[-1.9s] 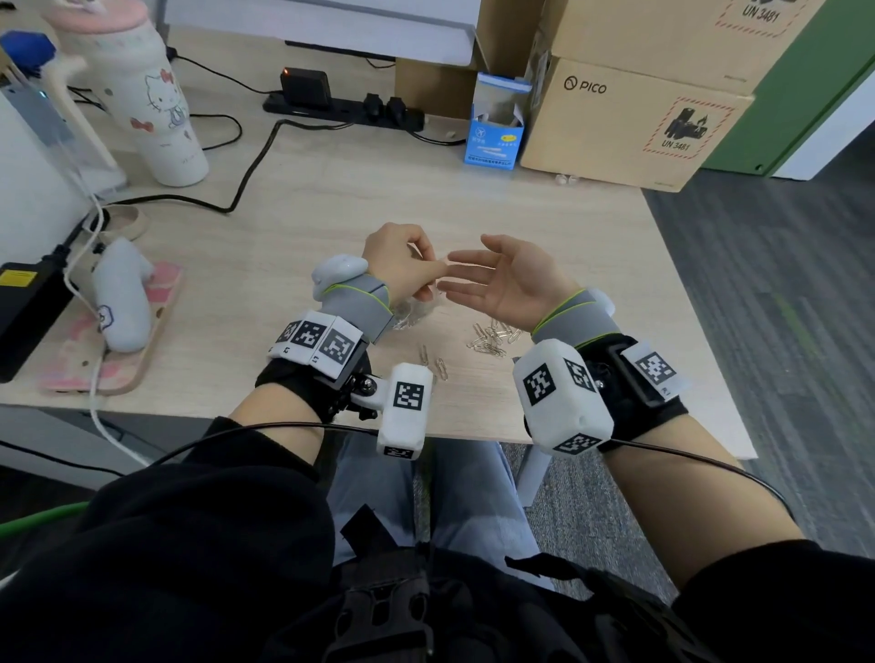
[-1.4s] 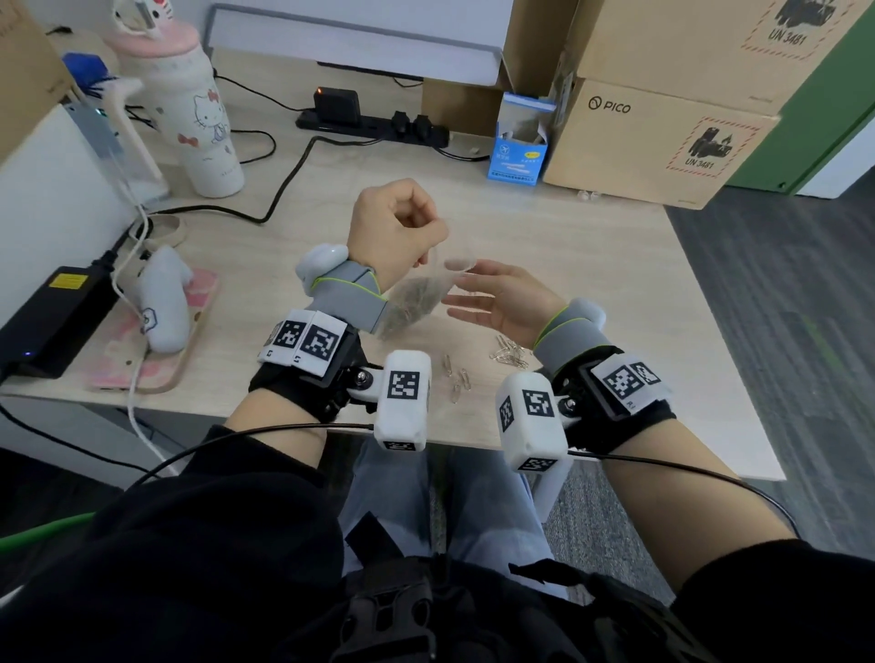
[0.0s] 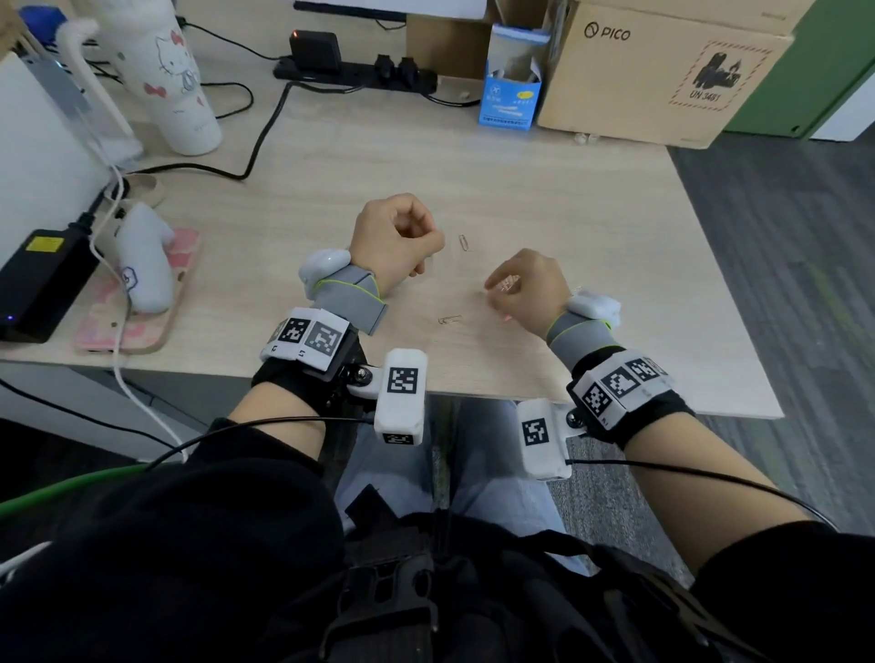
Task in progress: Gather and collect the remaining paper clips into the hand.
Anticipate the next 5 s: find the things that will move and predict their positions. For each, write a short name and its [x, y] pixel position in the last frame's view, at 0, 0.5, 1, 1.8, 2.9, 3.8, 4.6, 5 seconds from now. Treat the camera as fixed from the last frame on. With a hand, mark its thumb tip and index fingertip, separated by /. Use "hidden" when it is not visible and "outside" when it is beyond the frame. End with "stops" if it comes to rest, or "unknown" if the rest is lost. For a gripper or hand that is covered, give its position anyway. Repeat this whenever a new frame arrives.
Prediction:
bunch of silver paper clips: hidden hidden hidden [530, 294] [545, 299] [548, 297] [613, 300] [607, 304]
left hand: [436, 239]/[431, 236] [428, 237]/[424, 235] [442, 245]/[438, 241] [508, 314]/[512, 288] [559, 338]/[546, 278] [571, 281]/[569, 271] [576, 327]/[576, 275] [548, 323]/[550, 297]
right hand: [490, 296]/[484, 291] [488, 278]/[478, 280] [482, 260]/[474, 262] [569, 296]/[563, 284] [593, 297]/[581, 277] [598, 281]/[582, 270] [619, 279]/[610, 267] [614, 286]/[603, 272]

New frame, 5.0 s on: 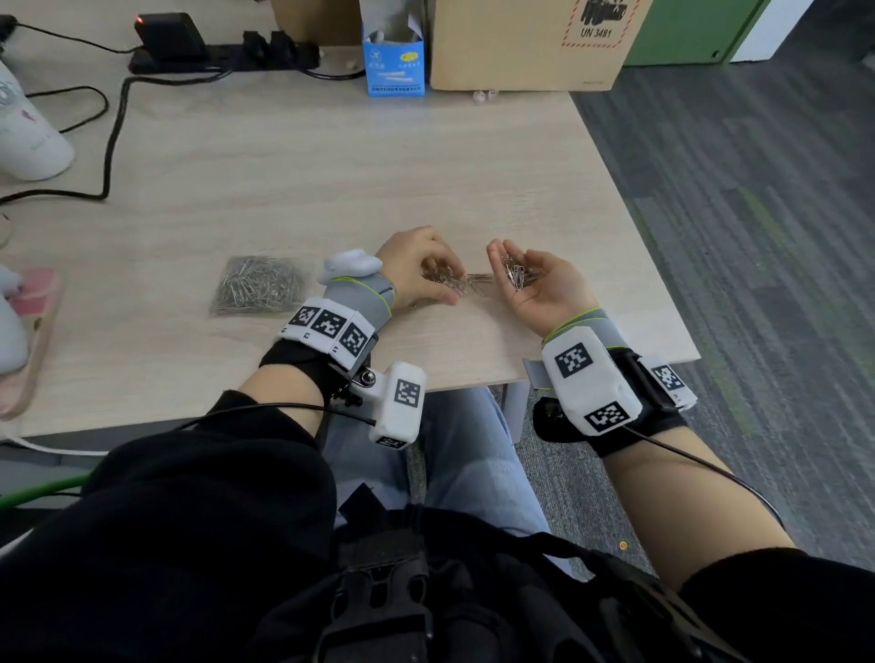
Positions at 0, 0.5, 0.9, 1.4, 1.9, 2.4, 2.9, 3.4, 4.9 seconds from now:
bunch of silver paper clips: [517, 273] [520, 272] [502, 268] [535, 266] [521, 281] [519, 287] [518, 282] [489, 284] [525, 296]
left hand: [459, 303]/[460, 275] [457, 277]/[450, 270] [511, 259]/[514, 248] [495, 240]/[500, 233] [443, 292]/[451, 283] [434, 307]/[448, 283] [443, 294]/[439, 284] [495, 281]/[496, 263] [460, 306]/[446, 304]
right hand: [520, 253]/[503, 241] [522, 251]/[505, 241] [502, 241]/[482, 231] [535, 245]/[520, 237] [519, 259]/[505, 252] [520, 265]/[504, 257] [517, 261]/[501, 252] [483, 257]/[459, 246] [523, 271]/[507, 263]

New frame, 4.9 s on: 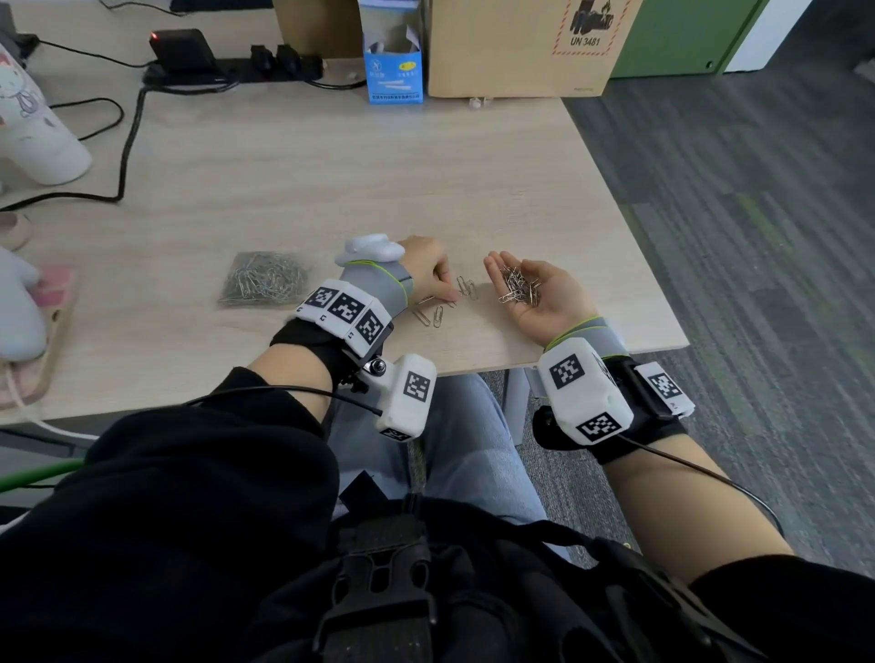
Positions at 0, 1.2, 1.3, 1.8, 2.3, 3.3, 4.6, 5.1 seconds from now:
bunch of silver paper clips: [518, 286] [502, 285] [502, 285] [496, 294] [516, 284] stops
left hand: [457, 298]/[443, 296] [435, 312]/[430, 300] [435, 310]/[430, 301] [483, 280]/[479, 274] [467, 313]/[459, 271] [451, 296]/[449, 298] [436, 320]/[452, 286] [472, 293]/[477, 279]
right hand: [516, 262]/[500, 254] [497, 261]/[478, 253] [496, 260]/[478, 254] [498, 264]/[464, 266] [521, 261]/[491, 253] [523, 263]/[495, 255] [514, 266]/[492, 258] [522, 262]/[499, 255]

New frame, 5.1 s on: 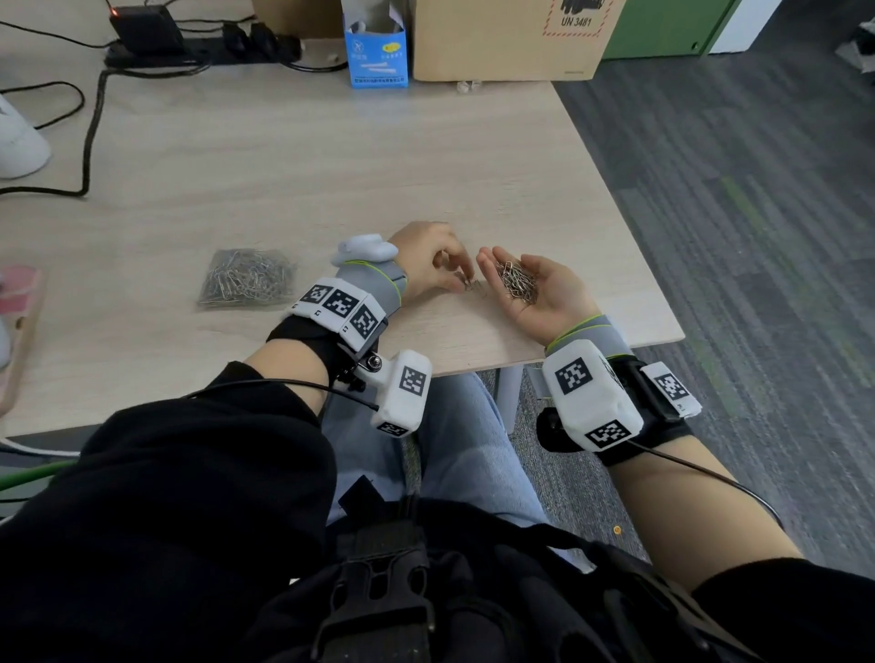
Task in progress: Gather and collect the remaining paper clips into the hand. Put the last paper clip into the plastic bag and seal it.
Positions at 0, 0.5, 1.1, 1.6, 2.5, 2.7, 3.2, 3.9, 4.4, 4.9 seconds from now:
clear plastic bag of paper clips: [247, 278] [247, 278] [247, 278] [247, 278] hidden hidden [228, 278] [270, 276] [277, 266] [263, 258]
bunch of silver paper clips: [517, 282] [523, 276] [519, 286] [537, 279] [392, 260] [392, 267] [411, 266] [317, 228] hidden hidden
left hand: [465, 289]/[470, 274] [470, 285]/[463, 277] [524, 271]/[516, 258] [483, 288]/[477, 282] [337, 255]/[307, 254] [351, 264]/[305, 270] [355, 257]/[337, 271] [293, 206]/[289, 236] [287, 204]/[277, 227] [258, 171]/[262, 187]
right hand: [517, 257]/[493, 250] [522, 250]/[502, 244] [512, 255]/[492, 248] [535, 256]/[512, 248] [387, 240]/[355, 237] [385, 247]/[353, 245] [406, 244]/[375, 241] [322, 183]/[276, 224] [312, 145]/[314, 218] [283, 203]/[282, 206]

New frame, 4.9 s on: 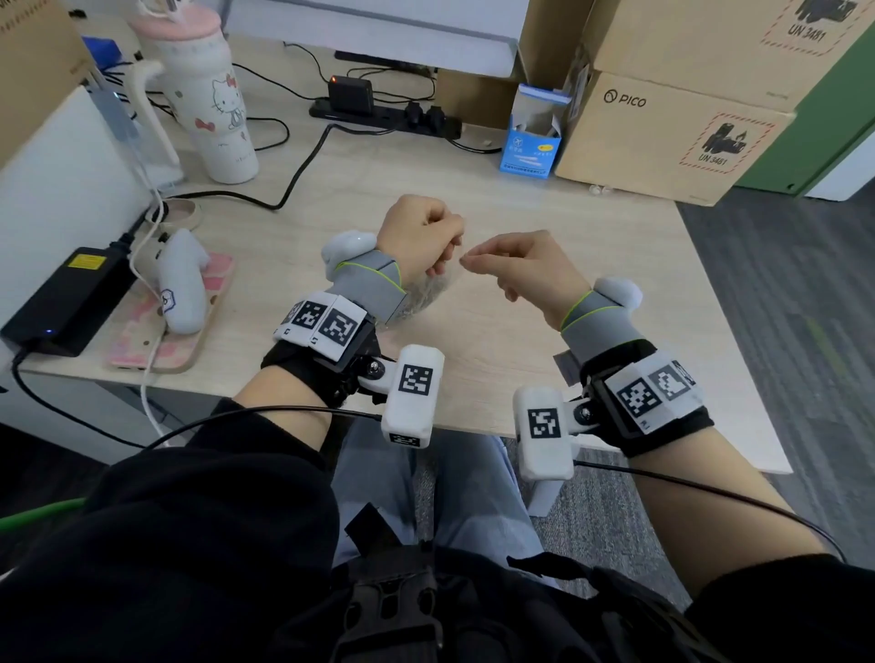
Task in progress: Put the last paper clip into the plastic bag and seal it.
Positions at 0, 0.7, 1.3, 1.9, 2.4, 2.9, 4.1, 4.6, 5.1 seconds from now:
clear plastic bag of paper clips: [418, 297] [484, 287] [487, 296] [489, 297] [490, 299] [487, 302] [473, 331] [478, 329] [484, 308]
left hand: [452, 232]/[455, 246] [473, 227]/[466, 232] [466, 240]/[461, 234] [480, 231]/[477, 226] [500, 234]/[500, 231] [517, 240]/[508, 240] [468, 295]/[462, 286] [479, 367]/[493, 322] [490, 336]/[472, 313]
right hand: [467, 262]/[464, 263] [530, 241]/[515, 240] [528, 250]/[536, 248] [534, 241]/[542, 239] [523, 245]/[529, 244] [516, 242]/[513, 241] [487, 301]/[498, 312] [496, 318]/[507, 322] [494, 342]/[499, 316]

